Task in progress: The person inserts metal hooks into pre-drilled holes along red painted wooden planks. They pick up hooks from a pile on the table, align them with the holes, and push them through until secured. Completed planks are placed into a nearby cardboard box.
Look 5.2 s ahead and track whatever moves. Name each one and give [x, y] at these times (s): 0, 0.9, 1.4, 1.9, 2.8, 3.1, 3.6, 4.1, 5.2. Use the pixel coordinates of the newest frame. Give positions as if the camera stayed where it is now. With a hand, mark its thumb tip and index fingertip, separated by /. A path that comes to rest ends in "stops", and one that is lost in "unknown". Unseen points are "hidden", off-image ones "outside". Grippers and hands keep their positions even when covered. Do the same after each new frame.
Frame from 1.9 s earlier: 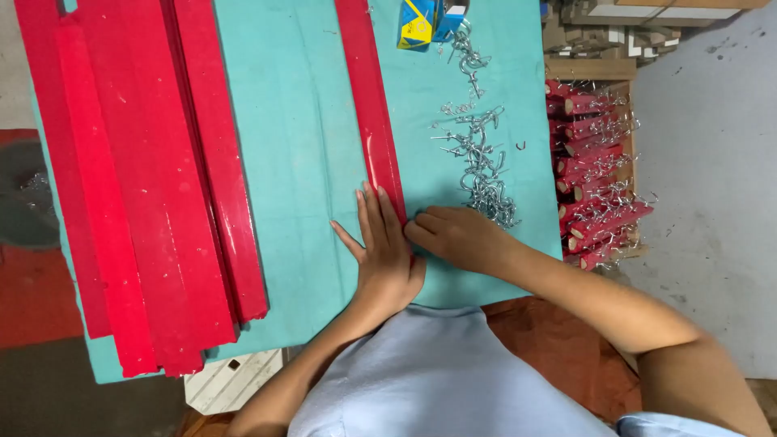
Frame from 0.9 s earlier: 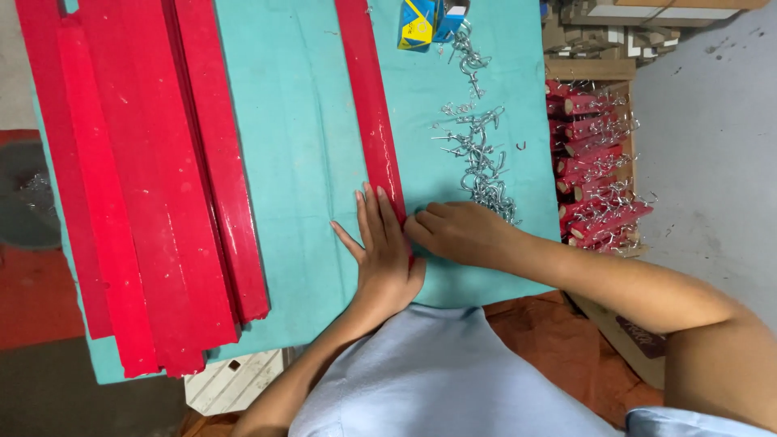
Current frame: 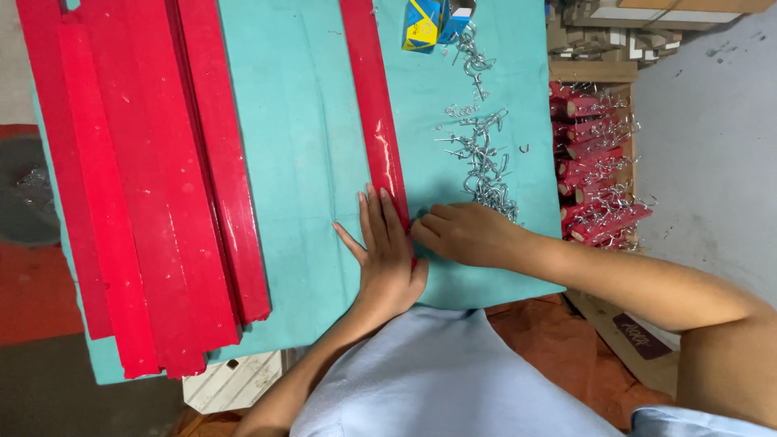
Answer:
right hand: [427, 232]/[425, 230] [425, 231]/[423, 229] [414, 228]/[418, 247] [415, 234]/[413, 239] [412, 220]/[416, 238] [424, 236]/[416, 221] [412, 221]/[414, 235] [421, 227]/[424, 225] [411, 225]/[412, 237]

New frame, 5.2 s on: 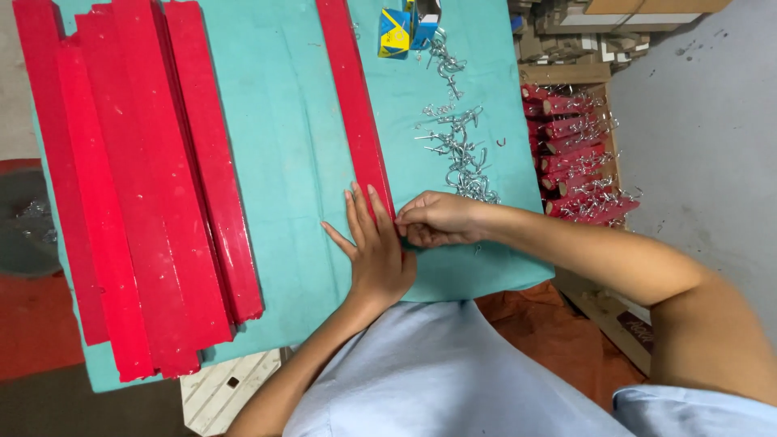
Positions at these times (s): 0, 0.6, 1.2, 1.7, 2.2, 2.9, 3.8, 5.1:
red wooden plank: [362, 130] [363, 132] [361, 130] [361, 130] [360, 132] [361, 133] [362, 141] [320, 164]
left hand: [394, 258]/[372, 192] [397, 261]/[371, 192] [398, 259]/[369, 191] [399, 260]/[370, 192] [399, 260]/[370, 190] [401, 261]/[370, 192] [394, 264]/[376, 172] [324, 221]/[317, 211]
right hand: [398, 222]/[399, 234] [397, 219]/[403, 230] [407, 218]/[412, 218] [401, 229]/[403, 222] [397, 216]/[397, 233] [404, 219]/[407, 219] [380, 232]/[393, 217] [467, 125]/[466, 114]

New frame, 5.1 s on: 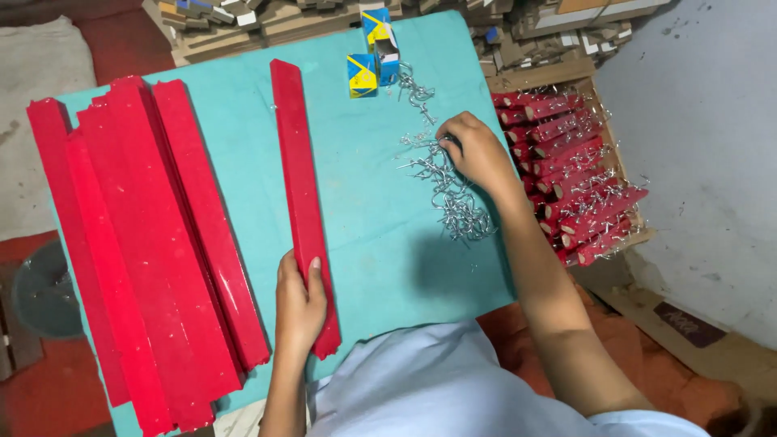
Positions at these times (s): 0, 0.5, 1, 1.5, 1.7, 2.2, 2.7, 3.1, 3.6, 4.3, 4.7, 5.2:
red wooden plank: [303, 206] [305, 181] [308, 186] [294, 168] [261, 124] [303, 175] [302, 185] [302, 185] [311, 182] [314, 184] [314, 183] [313, 175]
small metal screw eye: hidden hidden hidden hidden hidden [361, 267] [339, 265] stops
metal double hook: [439, 142] [383, 207] [373, 224] [377, 224] [378, 222] [383, 216] [383, 229] [387, 234] [394, 249] [398, 269] [397, 267] [380, 277]
left hand: [313, 261]/[307, 252] [314, 236]/[298, 211] [315, 256]/[295, 219] [312, 230]/[286, 197] [302, 177]/[264, 148] [265, 144]/[288, 138] [252, 158]/[228, 119] [370, 274]/[298, 225] [390, 291]/[325, 233] [385, 290]/[325, 231] [386, 288]/[325, 230] [382, 293]/[328, 231]
right hand: [443, 147]/[440, 137] [396, 206]/[381, 197] [382, 224]/[364, 218] [385, 222]/[368, 216] [387, 221]/[372, 214] [390, 213]/[372, 214] [374, 246]/[366, 222] [374, 231]/[367, 230] [382, 259]/[381, 250] [394, 270]/[382, 274] [393, 271]/[385, 275] [383, 281]/[374, 279]

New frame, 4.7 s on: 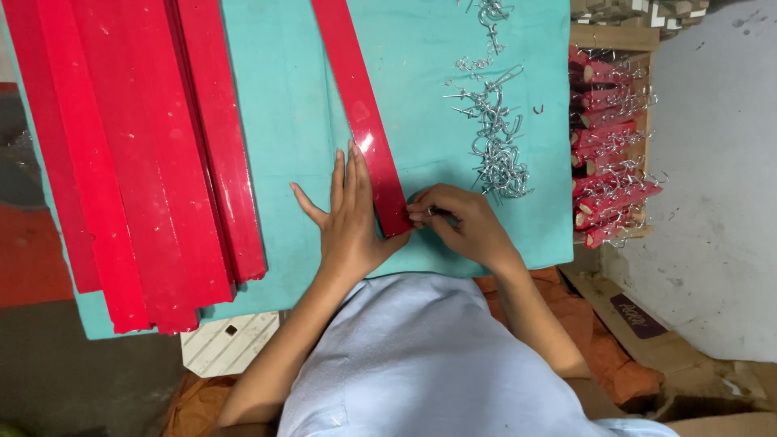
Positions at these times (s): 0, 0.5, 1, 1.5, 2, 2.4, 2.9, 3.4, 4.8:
red wooden plank: [353, 89] [354, 78] [359, 60] [370, 69] [366, 70] [359, 90] [360, 104] stops
metal double hook: [426, 210] [399, 217] [409, 213] [394, 225] [400, 224] [392, 249] stops
tangled bunch of metal hooks: [497, 141] [497, 141] [497, 141] [497, 141] [497, 141] [497, 141] [505, 149] [495, 122] [486, 120]
left hand: [406, 229]/[357, 149] [400, 234]/[359, 151] [402, 233]/[355, 153] [378, 208]/[341, 137] [378, 169]/[352, 129] [364, 182]/[349, 147] [370, 179]/[350, 154] stops
right hand: [423, 213]/[415, 215] [404, 221]/[395, 217] [403, 217]/[403, 223] [399, 227]/[398, 232] [392, 238]/[399, 208] [516, 186]/[525, 164] [519, 171]/[528, 156] [526, 94]/[524, 86] [478, 118]/[482, 102]

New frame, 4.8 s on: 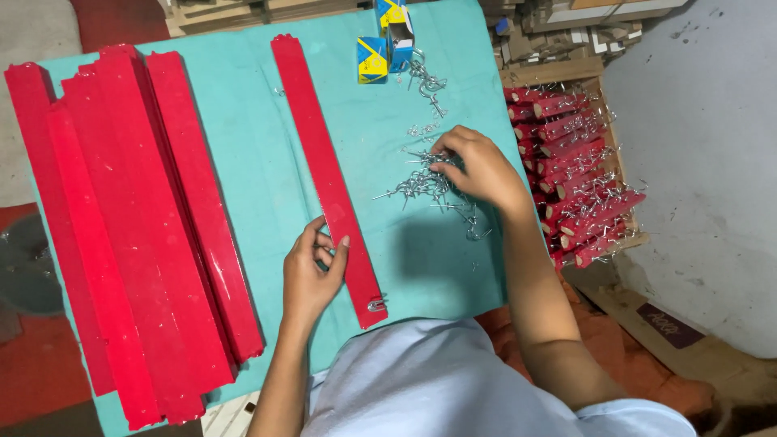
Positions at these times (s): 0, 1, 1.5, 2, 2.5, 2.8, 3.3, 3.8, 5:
metal double hook: [435, 159] [352, 255] [363, 225] [354, 217] [373, 234] [380, 236] [380, 237] [366, 250] [362, 255]
left hand: [344, 242]/[326, 222] [332, 235]/[323, 219] [333, 238]/[324, 220] [333, 236]/[326, 221] [336, 238]/[325, 223] [337, 238]/[325, 223] [338, 238]/[326, 225] [332, 230]/[324, 241] [334, 222]/[324, 247]
right hand: [434, 170]/[434, 157] [360, 290]/[339, 253] [364, 237]/[346, 221] [350, 235]/[345, 214] [360, 240]/[365, 245] [360, 235]/[369, 245] [358, 234]/[370, 246] [346, 241]/[351, 241] [379, 252]/[365, 216]

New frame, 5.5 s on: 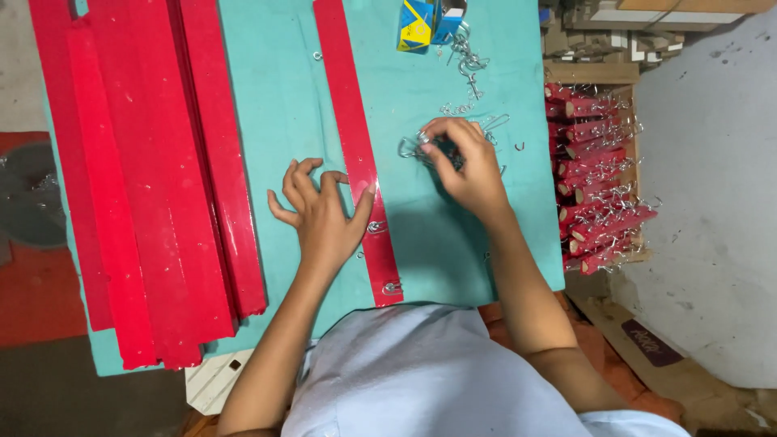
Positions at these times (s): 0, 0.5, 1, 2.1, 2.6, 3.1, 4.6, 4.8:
metal double hook: hidden [396, 146] [396, 146] [356, 173] [388, 146] [385, 142] [373, 159] [371, 160]
tangled bunch of metal hooks: [447, 146] [464, 158] stops
right hand: [421, 146]/[426, 142] [456, 120]/[452, 117] [442, 141]/[429, 126] [362, 174]/[358, 152] [376, 148]/[378, 140] [377, 149]/[377, 140] [365, 163]/[362, 160] [361, 167]/[364, 164]

